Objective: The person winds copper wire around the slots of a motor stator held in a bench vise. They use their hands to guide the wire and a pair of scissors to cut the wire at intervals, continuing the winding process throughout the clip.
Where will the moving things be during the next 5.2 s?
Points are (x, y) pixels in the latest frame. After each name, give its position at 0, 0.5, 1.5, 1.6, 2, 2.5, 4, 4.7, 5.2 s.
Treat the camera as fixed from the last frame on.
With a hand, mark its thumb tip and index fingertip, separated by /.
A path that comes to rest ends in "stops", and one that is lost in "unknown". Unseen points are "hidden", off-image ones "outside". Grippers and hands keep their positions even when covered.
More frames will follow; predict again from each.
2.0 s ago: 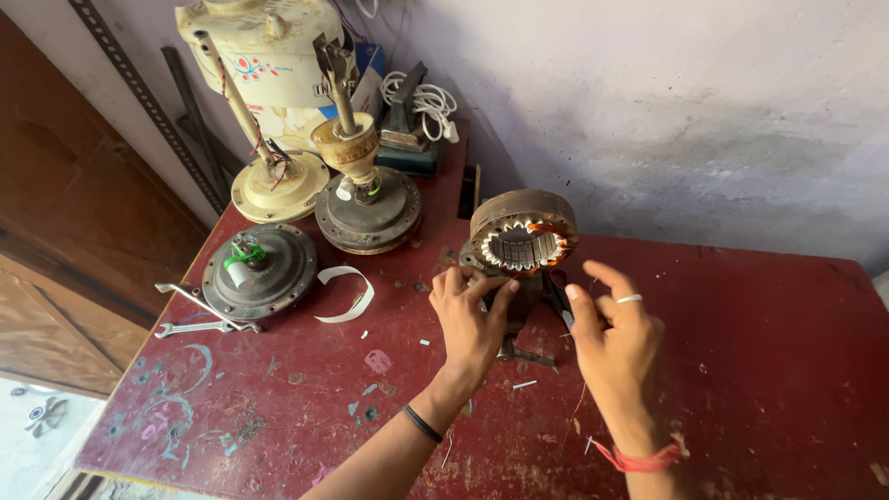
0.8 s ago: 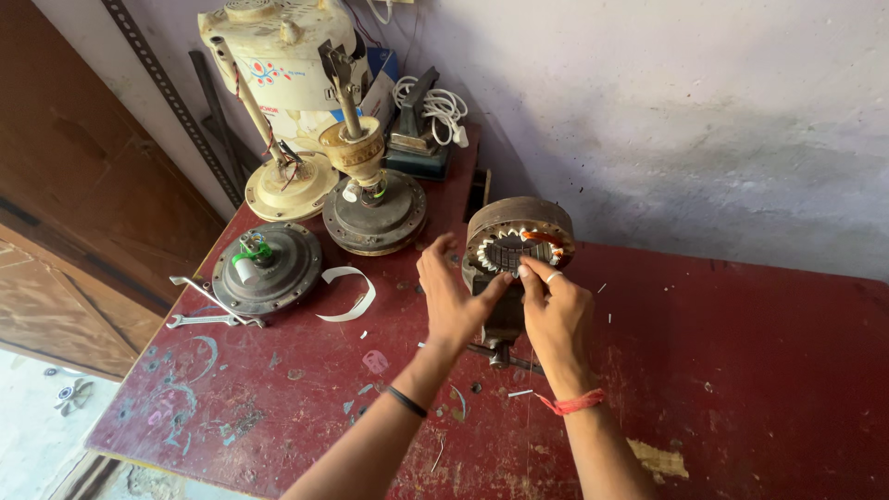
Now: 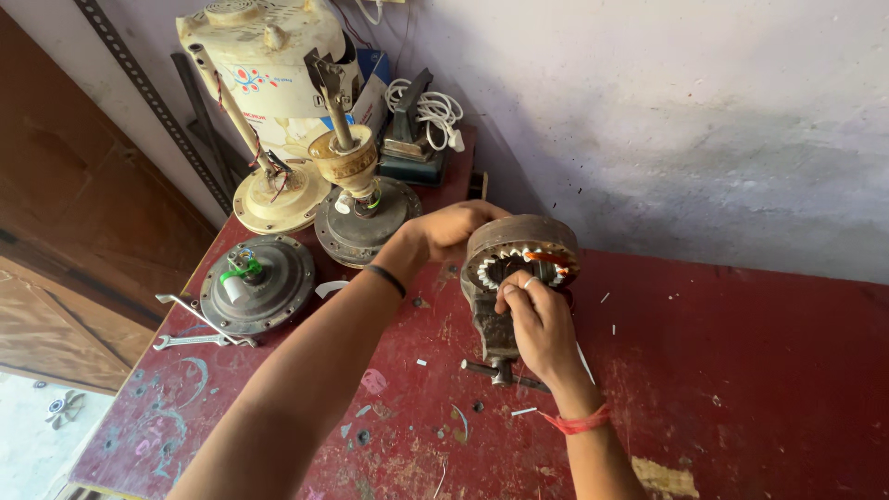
left hand: (492, 241)/(525, 234) (506, 249)/(527, 251) (456, 256)/(474, 239) (450, 282)/(472, 250) (461, 266)/(500, 260) (481, 228)/(497, 248) (489, 291)/(502, 261) (496, 297)/(506, 264) (490, 288)/(504, 263)
right hand: (510, 286)/(502, 302) (499, 282)/(495, 283) (498, 302)/(504, 303) (496, 296)/(500, 296) (496, 289)/(503, 290) (494, 289)/(513, 291) (509, 312)/(507, 294) (508, 304)/(508, 297) (503, 303)/(509, 294)

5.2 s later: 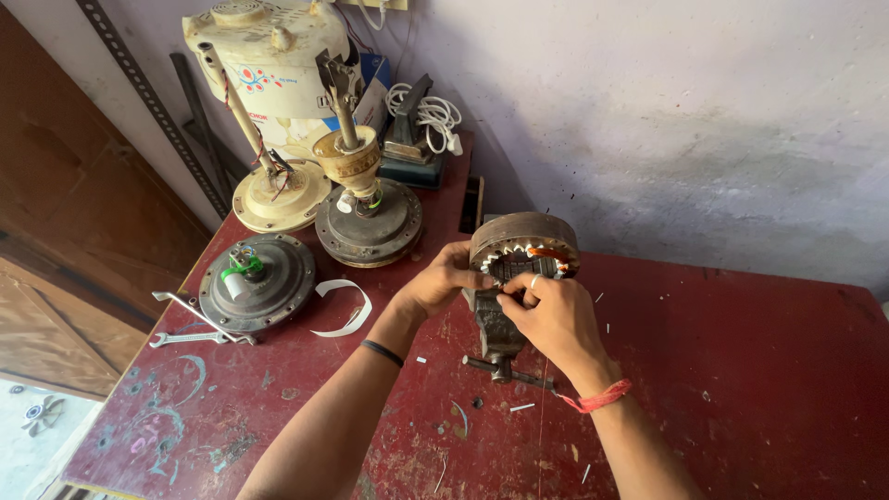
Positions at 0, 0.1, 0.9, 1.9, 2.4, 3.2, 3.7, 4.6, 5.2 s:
thin copper wire strand: (501, 292) (502, 291) (513, 291) (536, 289) (533, 288) (515, 309) (514, 320) stops
left hand: (489, 283)/(502, 259) (483, 282)/(500, 257) (504, 290)/(501, 252) (506, 304)/(509, 244) (506, 298)/(506, 250) (509, 296)/(506, 249) (505, 290)/(503, 249) (515, 301)/(504, 249) (519, 299)/(509, 240)
right hand: (502, 297)/(507, 289) (503, 296)/(508, 289) (518, 301)/(510, 303) (539, 287)/(542, 297) (534, 287)/(537, 297) (519, 317)/(522, 299) (523, 315)/(523, 301) (532, 298)/(538, 253) (530, 298)/(531, 265)

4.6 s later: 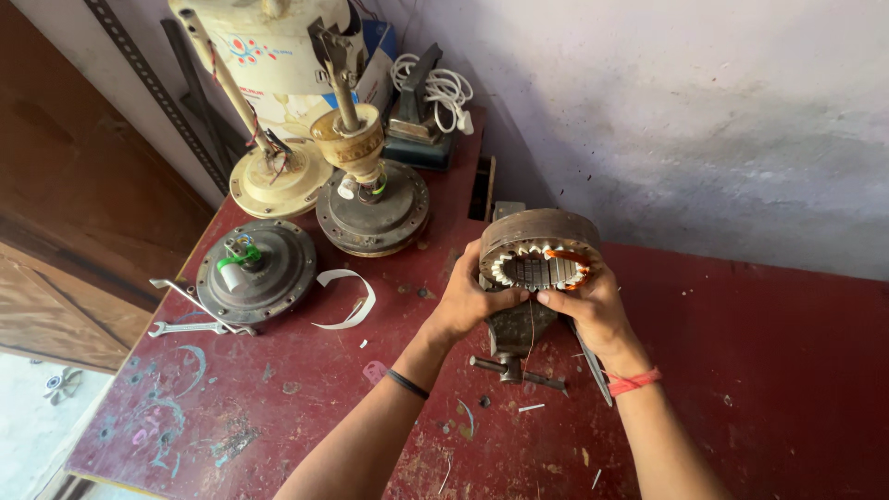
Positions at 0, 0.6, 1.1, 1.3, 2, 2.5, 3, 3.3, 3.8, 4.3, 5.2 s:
scissors with black and red handles: (589, 358) (589, 358) (589, 358) (589, 358) (589, 358) (589, 358) (589, 358) (589, 358) (589, 358) (589, 358) (561, 293)
thin copper wire strand: (532, 319) (531, 319) (535, 318) (533, 323) (526, 304) (548, 374) (579, 332) (550, 297) (544, 310) (535, 336) (515, 349)
left hand: (525, 299)/(514, 242) (530, 298)/(520, 234) (527, 294)/(514, 234) (524, 297)/(513, 242) (495, 289)/(489, 236) (513, 297)/(502, 224) (532, 295)/(527, 244) (534, 292)/(529, 243) (530, 291)/(524, 240) (532, 292)/(525, 238) (525, 295)/(526, 224)
right hand: (544, 296)/(551, 248) (541, 296)/(543, 259) (548, 296)/(546, 256) (547, 298)/(549, 253) (524, 317)/(525, 316) (571, 458)/(571, 466) (628, 383)/(636, 361) (549, 297)/(559, 293) (543, 327)/(544, 327) outside (599, 287)/(592, 273)

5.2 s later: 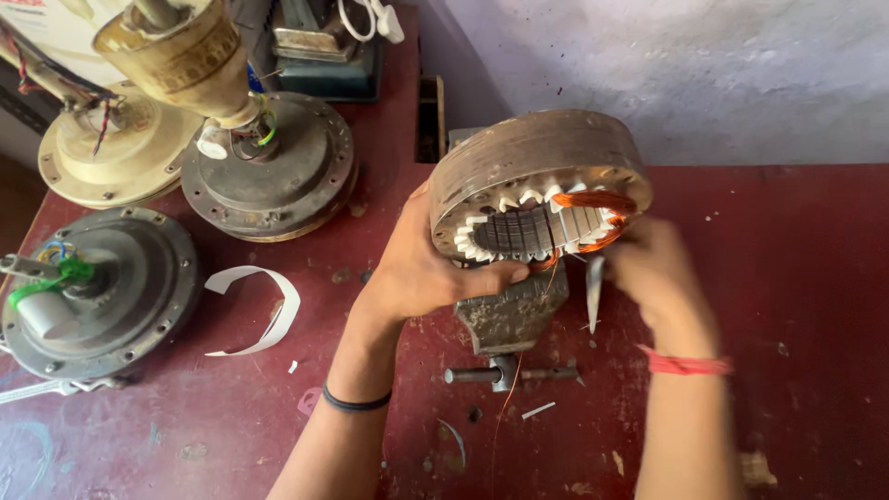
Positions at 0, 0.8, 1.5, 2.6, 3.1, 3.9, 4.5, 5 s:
thin copper wire strand: (517, 368) (518, 388) (522, 375) (521, 374) (535, 373) (539, 368) (531, 378) (528, 397)
left hand: (520, 279)/(509, 164) (533, 274)/(540, 206) (530, 278)/(541, 206) (530, 272)/(535, 194) (531, 273)/(536, 198) (534, 274)/(536, 188) (530, 284)/(546, 202) (522, 283)/(543, 205)
right hand: (605, 245)/(593, 227) (662, 324)/(667, 323) (651, 288)/(664, 291) (629, 334)/(639, 326) (578, 315)/(597, 339) (583, 303)/(596, 319) (567, 363)/(597, 388) (546, 327)/(561, 344)

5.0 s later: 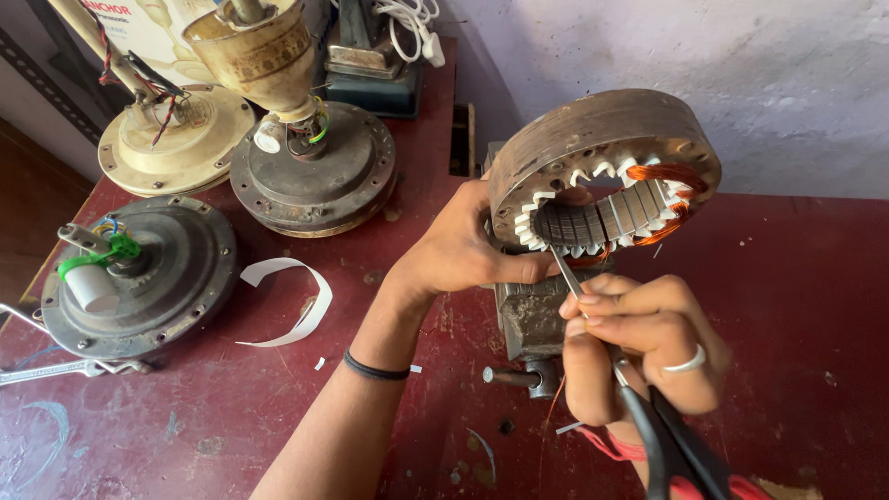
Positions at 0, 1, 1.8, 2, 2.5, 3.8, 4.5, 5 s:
scissors with black and red handles: (632, 385) (602, 404) outside outside (884, 204) (775, 296) (826, 198) (669, 98)
thin copper wire strand: (560, 386) (537, 414) (547, 376) (550, 372) (554, 370) (556, 377) (551, 373) (562, 370)
left hand: (554, 274)/(576, 198) (546, 262)/(550, 197) (552, 257)/(539, 178) (554, 262)/(552, 189) (553, 263)/(541, 186) (567, 278)/(569, 192) (566, 268)/(572, 186) (573, 273)/(573, 162)
right hand: (583, 309)/(599, 324) (566, 285)/(567, 289) (792, 241)/(778, 241) outside/(885, 255) (868, 174)/(881, 175) (644, 280)/(635, 265) (748, 170)/(773, 153) (661, 137)/(628, 132)

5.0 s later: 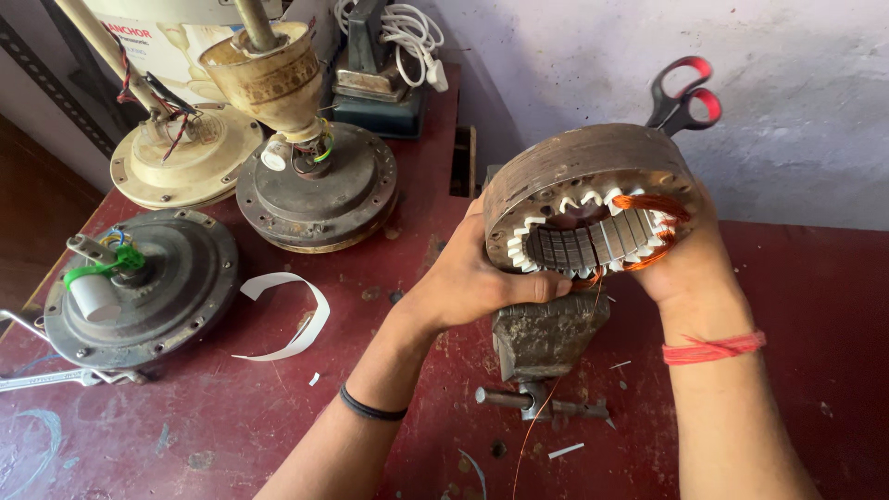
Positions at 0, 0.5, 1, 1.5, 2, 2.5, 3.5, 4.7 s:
scissors with black and red handles: (664, 125) (648, 110) (647, 109) (636, 104) (650, 113) (657, 111) (655, 119) (640, 112)
left hand: (566, 293)/(569, 185) (558, 284)/(545, 175) (555, 284)/(543, 175) (555, 281)/(551, 186) (554, 283)/(552, 200) (554, 284)/(551, 198) (549, 284)/(549, 205) (566, 288)/(563, 197)
right hand: (656, 162)/(624, 155) (633, 171)/(617, 156) (608, 187)/(602, 165) (621, 173)/(609, 167) (639, 172)/(615, 167) (647, 169)/(613, 174) (653, 175)/(621, 168) (609, 183)/(589, 179)

